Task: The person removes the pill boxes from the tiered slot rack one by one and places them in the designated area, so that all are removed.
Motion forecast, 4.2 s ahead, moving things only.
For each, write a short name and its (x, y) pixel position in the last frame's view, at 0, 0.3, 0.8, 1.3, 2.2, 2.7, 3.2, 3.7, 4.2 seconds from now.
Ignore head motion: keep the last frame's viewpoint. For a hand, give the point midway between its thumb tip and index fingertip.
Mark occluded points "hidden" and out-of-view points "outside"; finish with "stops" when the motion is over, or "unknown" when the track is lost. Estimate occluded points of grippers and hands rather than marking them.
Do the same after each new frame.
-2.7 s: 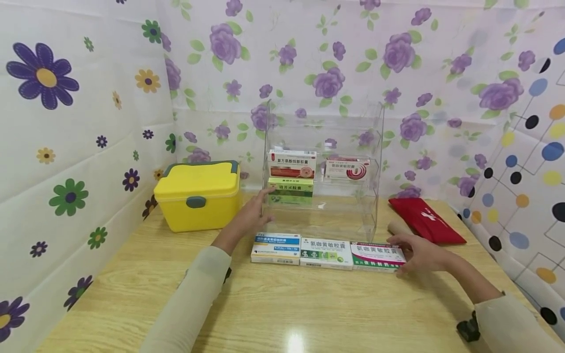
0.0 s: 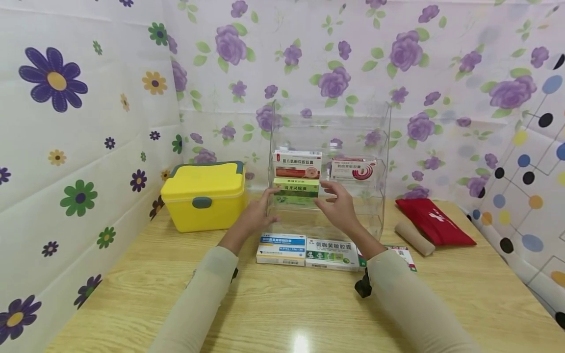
green pill box: (296, 192) (296, 192) (295, 191) (297, 191) (301, 192) (305, 190) (313, 183) (311, 199) (304, 227)
right hand: (313, 191) (312, 190) (309, 190) (310, 191) (315, 190) (319, 186) (328, 183) (328, 197) (323, 219)

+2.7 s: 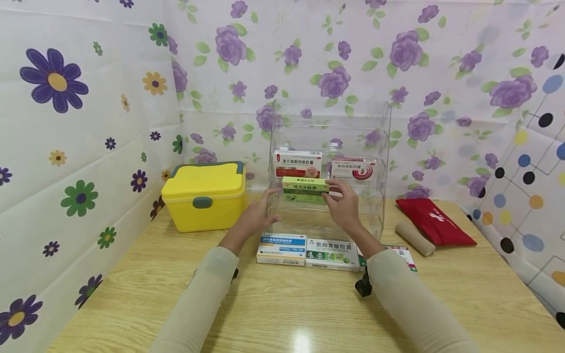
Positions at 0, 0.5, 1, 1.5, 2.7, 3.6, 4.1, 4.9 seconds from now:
green pill box: (305, 190) (313, 183) (311, 199) (304, 227) (291, 271) (288, 277) (284, 277) (280, 277)
right hand: (319, 186) (328, 183) (328, 197) (323, 219) (310, 259) (305, 265) (302, 270) (298, 275)

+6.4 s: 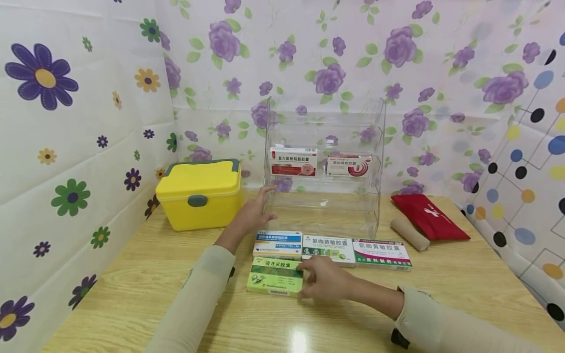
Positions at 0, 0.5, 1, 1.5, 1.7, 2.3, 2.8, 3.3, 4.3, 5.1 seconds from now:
right hand: (294, 279) (294, 278) (293, 278) (297, 275) (302, 267) (319, 241) (332, 213) (342, 189) (349, 165) (350, 164)

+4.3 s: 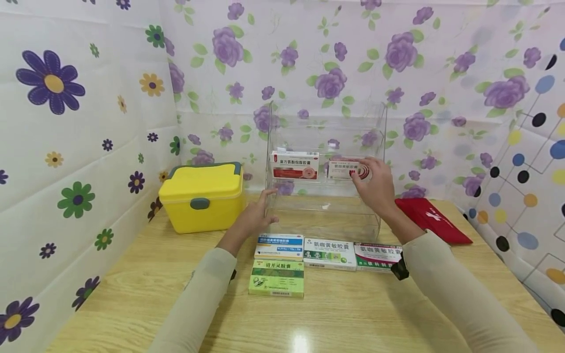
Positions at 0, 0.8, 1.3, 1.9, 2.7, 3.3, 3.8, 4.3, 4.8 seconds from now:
white pill box with red swirl: (350, 170) (348, 170) (347, 169) (347, 170) (346, 168) (349, 156) (348, 155) (346, 161) (344, 174)
right hand: (350, 168) (351, 167) (350, 166) (352, 167) (354, 166) (359, 155) (360, 155) (359, 161) (359, 176)

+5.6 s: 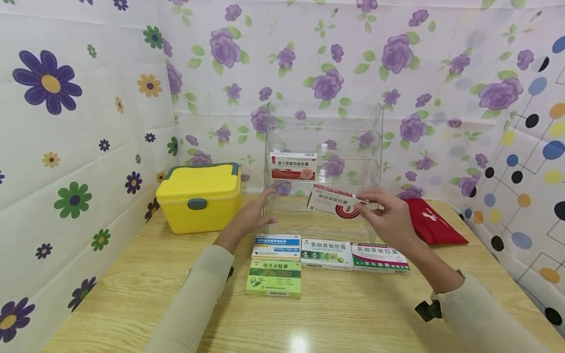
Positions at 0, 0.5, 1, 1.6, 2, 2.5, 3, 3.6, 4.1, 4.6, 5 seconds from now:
white pill box with red swirl: (335, 201) (332, 224) (331, 254) (331, 268) (331, 274) (329, 275) (328, 275) (328, 279) stops
right hand: (352, 202) (348, 220) (344, 245) (342, 258) (340, 261) (339, 264) (337, 273) (340, 278) stops

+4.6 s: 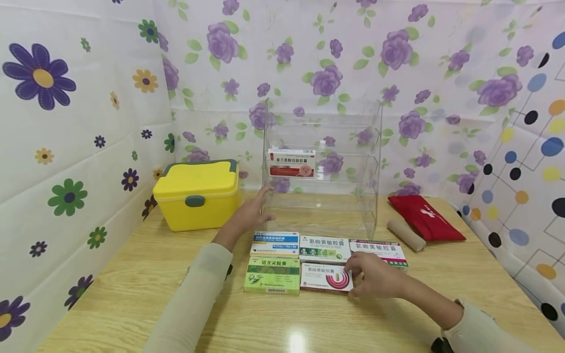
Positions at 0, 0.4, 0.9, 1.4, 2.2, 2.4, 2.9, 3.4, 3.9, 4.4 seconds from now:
right hand: (340, 282) (340, 279) (341, 277) (340, 273) (333, 249) (331, 241) (325, 221) (317, 202) (312, 173) (304, 158)

